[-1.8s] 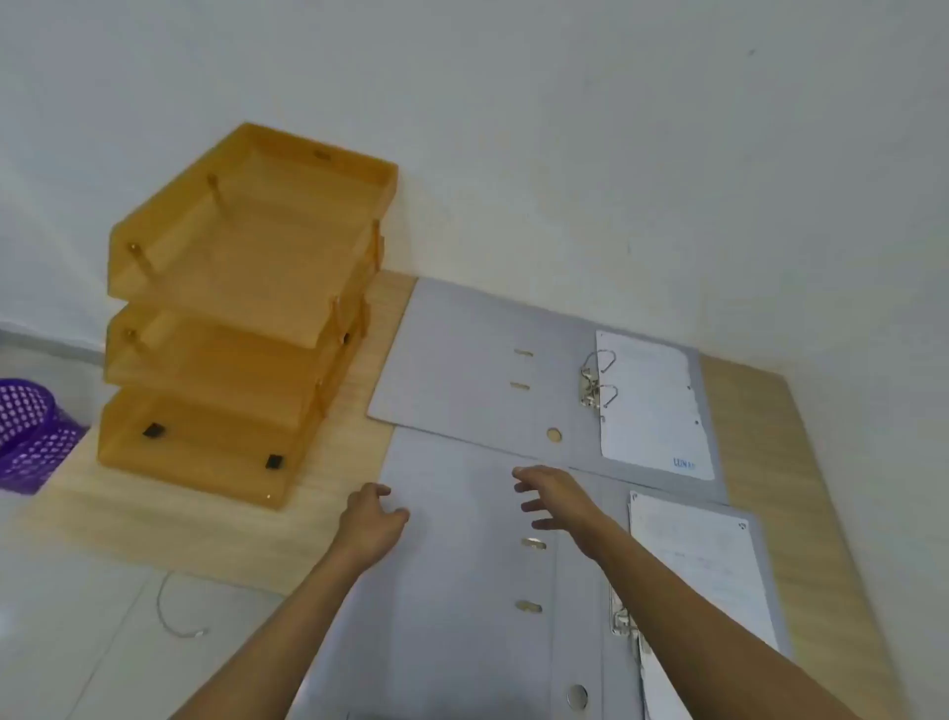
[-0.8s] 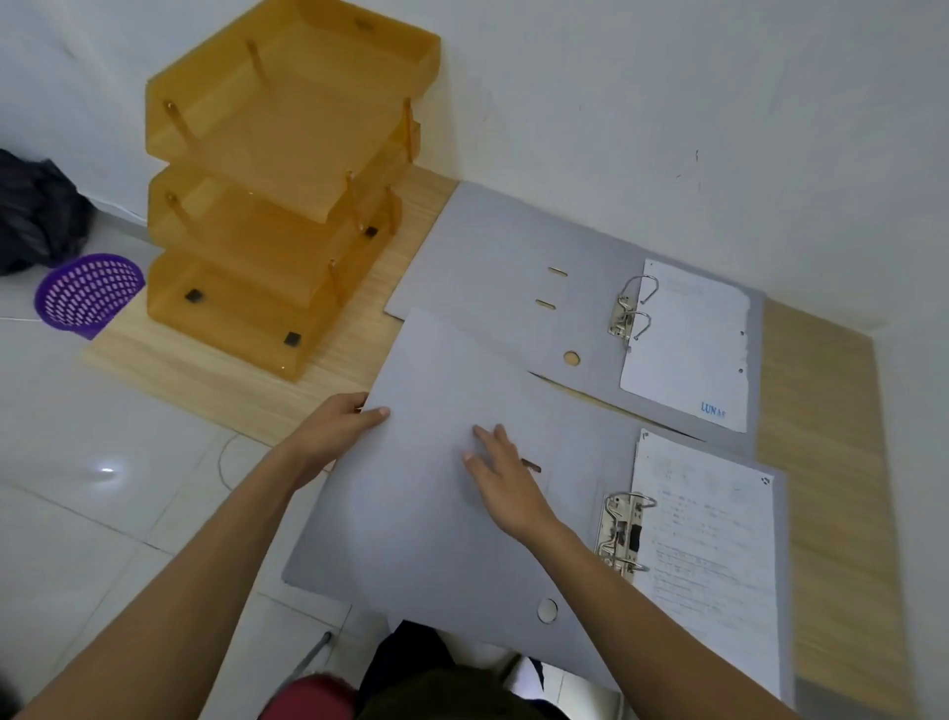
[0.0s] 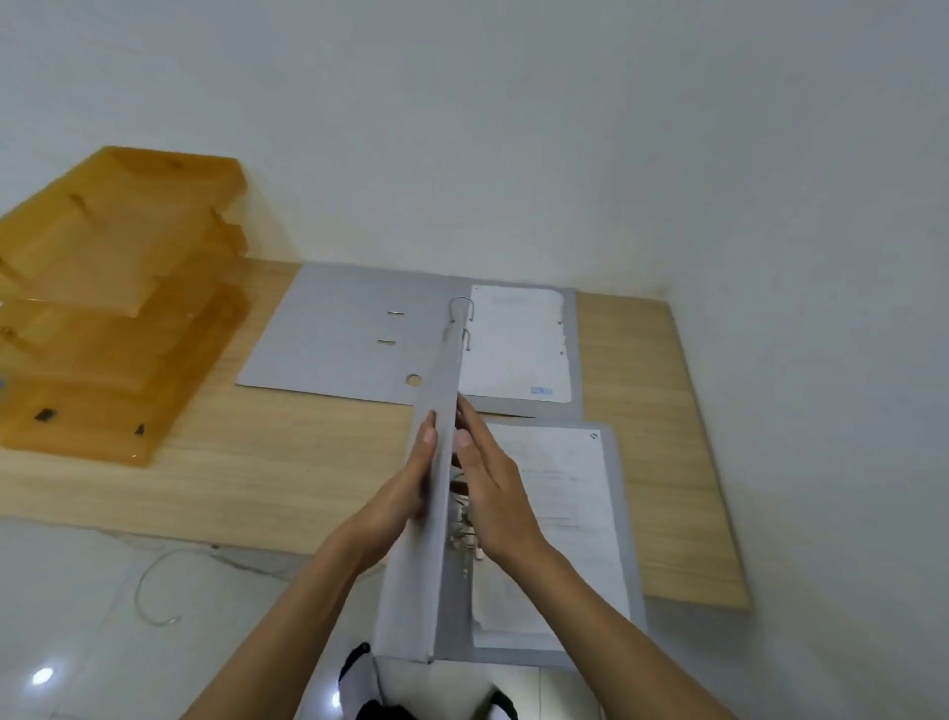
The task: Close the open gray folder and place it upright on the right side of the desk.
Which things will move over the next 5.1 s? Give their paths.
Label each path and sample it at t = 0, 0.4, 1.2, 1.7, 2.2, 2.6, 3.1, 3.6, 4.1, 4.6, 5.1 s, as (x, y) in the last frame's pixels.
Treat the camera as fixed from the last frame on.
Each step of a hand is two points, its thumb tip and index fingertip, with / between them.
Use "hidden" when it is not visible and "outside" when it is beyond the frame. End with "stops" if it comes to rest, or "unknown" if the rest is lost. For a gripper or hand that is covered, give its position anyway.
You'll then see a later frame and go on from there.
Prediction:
gray lever-arch folder: (489, 527) (515, 519) (549, 545) (561, 547) (605, 495) (613, 379) (690, 366) (714, 328) (716, 300) (718, 294) (704, 318)
left hand: (442, 424)/(450, 406) (482, 491)/(447, 454) (509, 556)/(458, 530) (496, 495)/(499, 526) (604, 456)/(616, 468) (625, 446)/(644, 394) (674, 425)/(664, 332) (712, 385)/(696, 307) (736, 355)/(704, 295) (739, 347)/(707, 290) (703, 345)/(692, 319)
right hand: (453, 429)/(451, 390) (571, 465)/(582, 433) (546, 552)/(570, 499) (538, 520)/(571, 497) (632, 451)/(646, 449) (600, 365)/(661, 330) (677, 404)/(712, 359) (744, 353)/(760, 355) (757, 352)/(760, 344) (748, 352)/(761, 342) (742, 359)/(750, 345)

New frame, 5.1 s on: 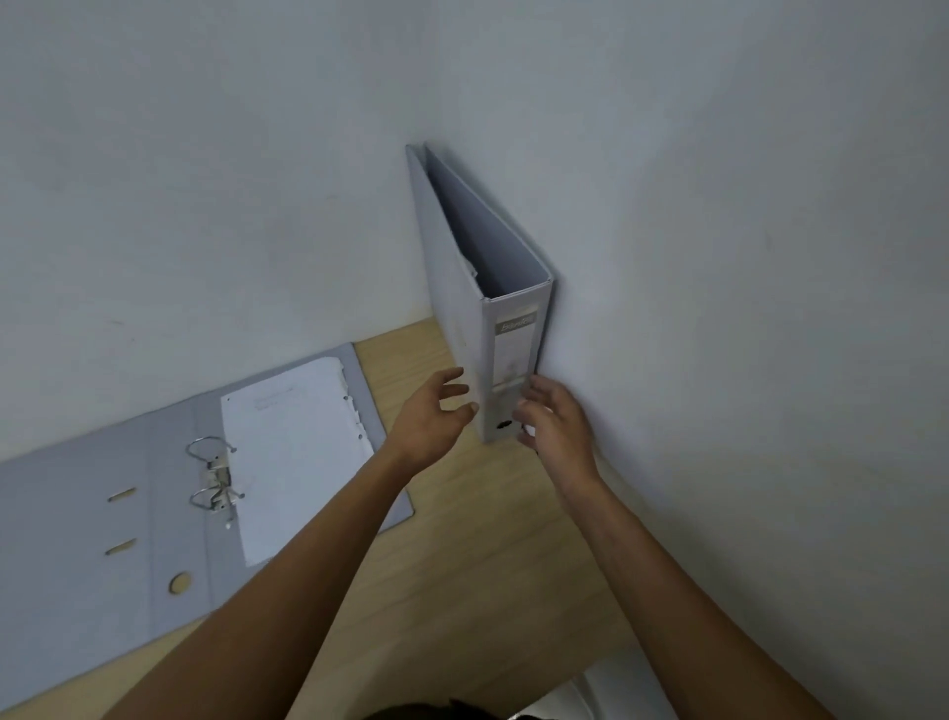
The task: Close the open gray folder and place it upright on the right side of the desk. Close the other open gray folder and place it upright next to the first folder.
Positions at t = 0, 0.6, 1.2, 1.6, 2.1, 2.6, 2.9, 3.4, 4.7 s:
gray lever-arch folder: (171, 512) (171, 512) (171, 512) (171, 512) (125, 524) (82, 560) (146, 548) (218, 507) (329, 505)
left hand: (476, 403)/(457, 367) (229, 529)/(238, 502) outside outside outside outside outside (128, 590)/(110, 557) (210, 533)/(269, 536)
right hand: (520, 403)/(523, 375) (278, 510)/(276, 496) (42, 629)/(61, 603) (44, 666)/(78, 615) outside outside outside (177, 526)/(164, 484) (320, 515)/(350, 478)

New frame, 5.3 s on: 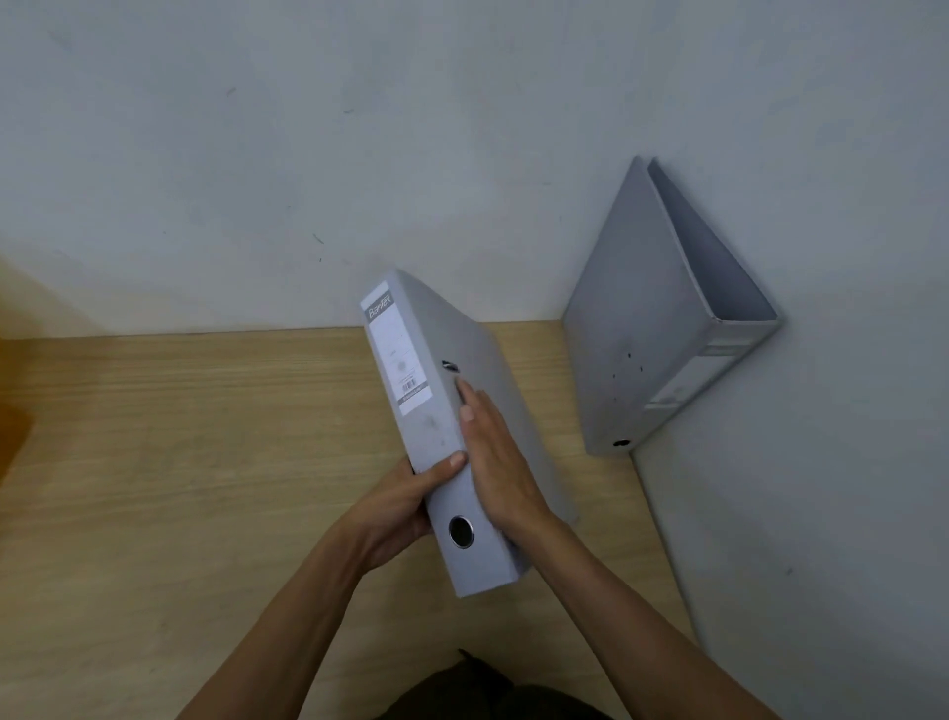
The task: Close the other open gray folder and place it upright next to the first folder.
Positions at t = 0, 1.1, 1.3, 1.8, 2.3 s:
gray lever-arch folder: (460, 430) (592, 351) (623, 349) (608, 316) (615, 315)
left hand: (468, 453)/(474, 435) (597, 454)/(577, 391) (618, 439)/(597, 361) (613, 402)/(589, 329) (610, 404)/(591, 327)
right hand: (460, 405)/(459, 370) (634, 431)/(647, 390) (652, 427)/(656, 394) (643, 389)/(649, 397) (646, 385)/(653, 398)

